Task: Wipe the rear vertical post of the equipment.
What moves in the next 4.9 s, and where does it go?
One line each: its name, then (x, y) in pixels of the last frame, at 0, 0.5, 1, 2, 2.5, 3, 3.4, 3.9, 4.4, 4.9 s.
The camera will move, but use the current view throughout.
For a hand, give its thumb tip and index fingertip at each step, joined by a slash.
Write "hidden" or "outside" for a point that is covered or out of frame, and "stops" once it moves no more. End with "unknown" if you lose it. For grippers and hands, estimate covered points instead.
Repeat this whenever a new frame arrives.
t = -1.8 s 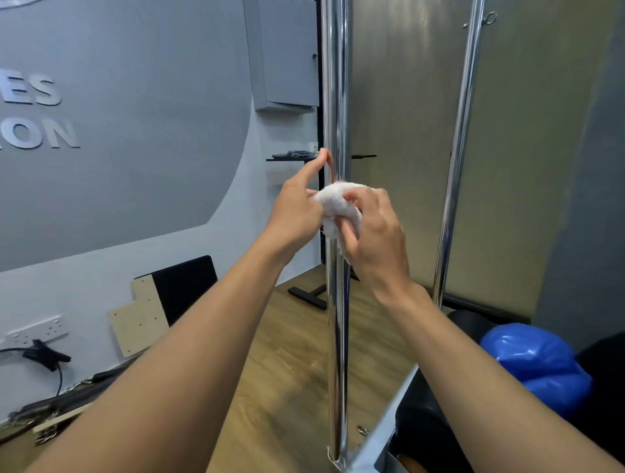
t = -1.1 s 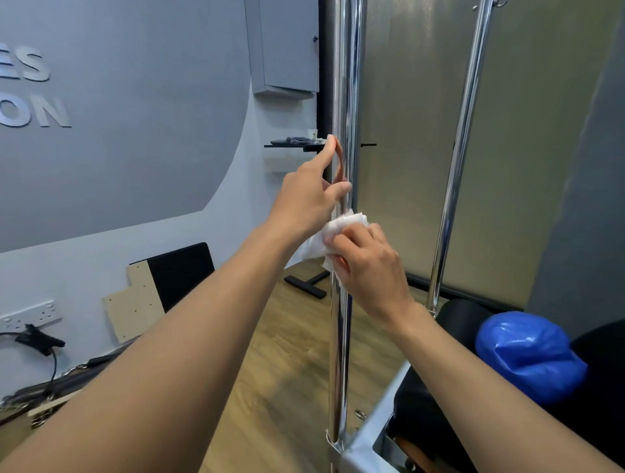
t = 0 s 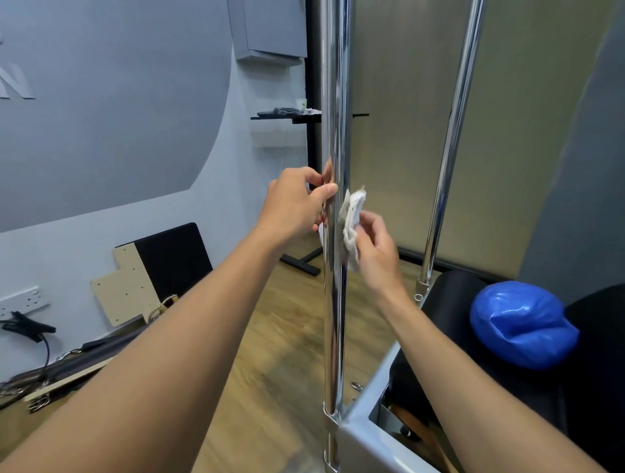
white cleaning cloth: (353, 222) (337, 260) (334, 276) (337, 313) (339, 320) (342, 346) (332, 360) (324, 372) (324, 374) (333, 397)
left hand: (333, 183)/(332, 185) (332, 184)/(326, 187) (321, 208)/(324, 236) (318, 303)/(329, 284) (313, 312)/(332, 309) (309, 325)/(329, 320) (303, 322)/(327, 325) (303, 325)/(325, 321) (320, 362)/(327, 353) (314, 405)/(314, 404)
right hand: (355, 226)/(350, 215) (338, 262)/(351, 245) (342, 294)/(337, 274) (338, 330)/(333, 315) (341, 332)/(348, 312) (344, 350)/(342, 341) (328, 379)/(325, 366) (325, 395)/(317, 382) (326, 403)/(318, 384) (318, 418)/(317, 406)

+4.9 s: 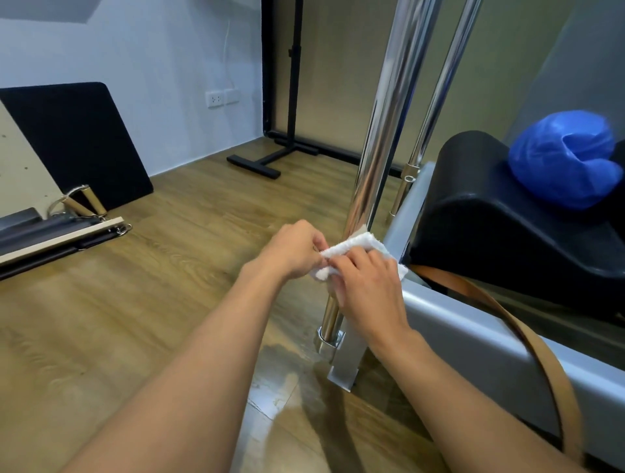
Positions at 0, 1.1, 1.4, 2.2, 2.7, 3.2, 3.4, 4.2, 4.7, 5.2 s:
white cleaning cloth: (353, 250) (331, 277) (332, 276) (329, 280) (330, 281) (335, 271) (333, 276) (333, 287) (331, 304) (329, 319)
left hand: (325, 265)/(328, 260) (330, 290)/(330, 279) (325, 278)/(326, 264) (335, 250)/(342, 269) (334, 258)/(341, 255) (327, 266)/(330, 257) (328, 281)/(327, 265) (326, 286)/(323, 274) (325, 301)/(324, 298) (325, 318)/(319, 317)
right hand: (333, 277)/(331, 264) (331, 305)/(327, 285) (314, 300)/(318, 284) (314, 316)/(322, 281) (315, 315)/(323, 284) (334, 286)/(328, 286) (338, 296)/(329, 298) (339, 295)/(334, 298) (329, 333)/(336, 306) (319, 348)/(335, 316)

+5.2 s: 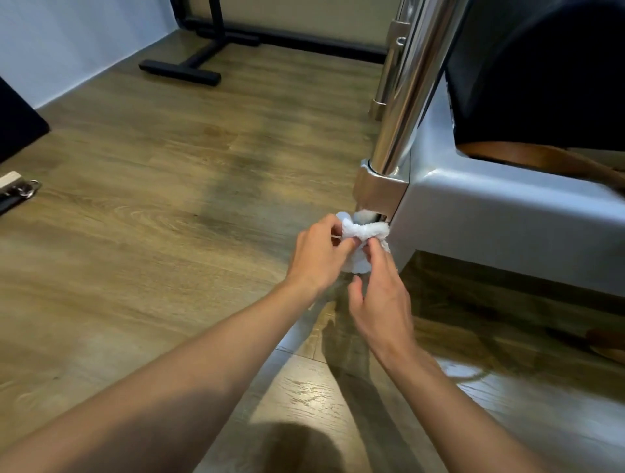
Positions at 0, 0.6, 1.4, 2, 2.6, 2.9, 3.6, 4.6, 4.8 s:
white cleaning cloth: (361, 237) (359, 244) (356, 255) (340, 268) (346, 264) (346, 267) (341, 271) (348, 272) (347, 276)
left hand: (357, 237)/(349, 238) (351, 238)/(345, 236) (344, 258)/(342, 256) (334, 270)/(334, 266) (341, 254)/(337, 255) (342, 259)/(335, 257) (331, 248)/(335, 243) (329, 262)/(339, 243) (330, 272)/(335, 267)
right hand: (357, 274)/(368, 232) (354, 294)/(364, 245) (338, 291)/(357, 256) (351, 265)/(338, 276) (347, 280)/(350, 279) (352, 281)/(351, 278) (335, 308)/(339, 287) (330, 306)/(343, 275) (331, 301)/(346, 271)

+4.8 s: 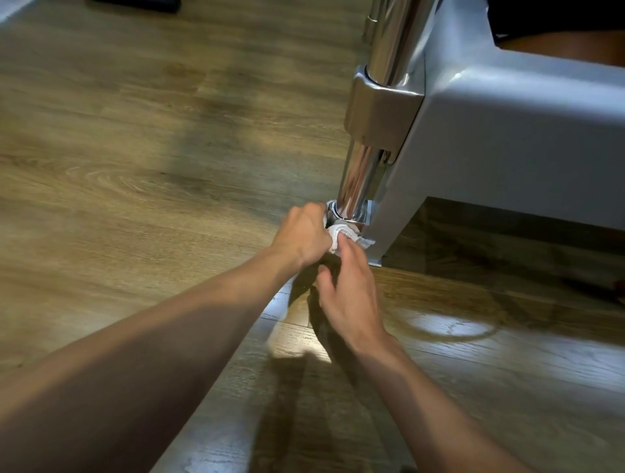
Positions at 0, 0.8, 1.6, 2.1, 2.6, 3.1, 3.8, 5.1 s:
white cleaning cloth: (343, 234) (337, 224) (339, 225) (314, 219) hidden hidden hidden hidden
left hand: (323, 230)/(328, 223) (318, 217)/(335, 190) (323, 222)/(332, 189) (302, 215)/(303, 211) unknown
right hand: (325, 264)/(341, 227) (338, 231)/(337, 232) (341, 236)/(341, 241) (329, 212)/(334, 208) unknown

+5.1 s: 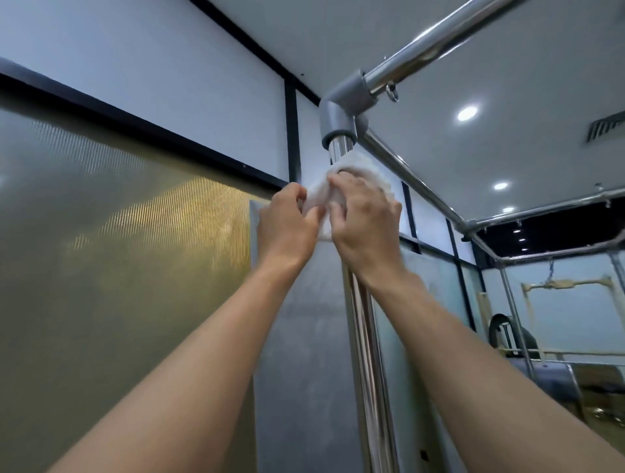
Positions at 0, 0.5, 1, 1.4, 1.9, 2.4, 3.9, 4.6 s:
white cleaning cloth: (337, 190) (343, 163) (347, 144) (340, 159) (342, 175) (345, 184) (341, 235) (347, 239)
left hand: (321, 202)/(312, 200) (327, 198)/(332, 194) (323, 211)/(333, 219) (335, 209)/(344, 210) (357, 231)/(341, 209) (360, 240)/(350, 231) (369, 338)/(352, 339) (371, 343)/(359, 332)
right hand: (335, 201)/(332, 171) (335, 189)/(335, 159) (328, 177)/(324, 160) (332, 171)/(336, 149) (336, 172)/(342, 150) (335, 185)/(338, 164) (342, 243)/(342, 223) (339, 258)/(338, 231)

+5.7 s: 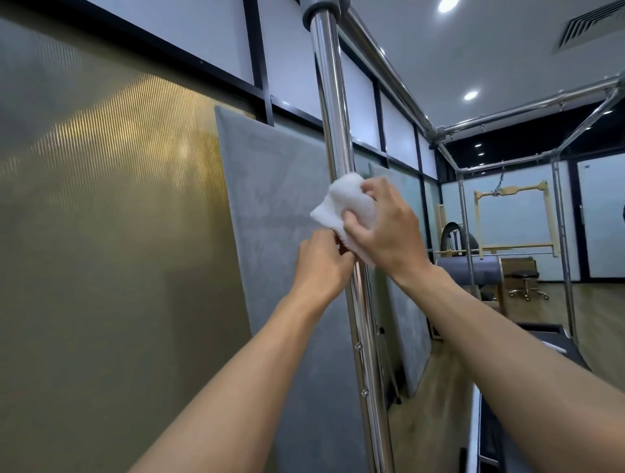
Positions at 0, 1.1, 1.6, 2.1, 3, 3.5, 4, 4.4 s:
white cleaning cloth: (345, 207) (345, 192) (345, 221) (348, 230) (355, 250) (353, 240) (355, 237) (360, 271)
left hand: (344, 253)/(346, 258) (351, 271)/(354, 280) (332, 283)/(351, 289) (328, 252)/(330, 267) (340, 238)/(334, 238) (347, 243)/(346, 254) (348, 247)/(346, 266) (356, 269)/(343, 278)
right hand: (348, 210)/(360, 191) (344, 218)/(339, 183) (343, 248)/(344, 215) (340, 271)/(342, 250) (349, 260)/(363, 241) (352, 249)/(363, 233) (356, 243)/(360, 221) (368, 276)/(368, 253)

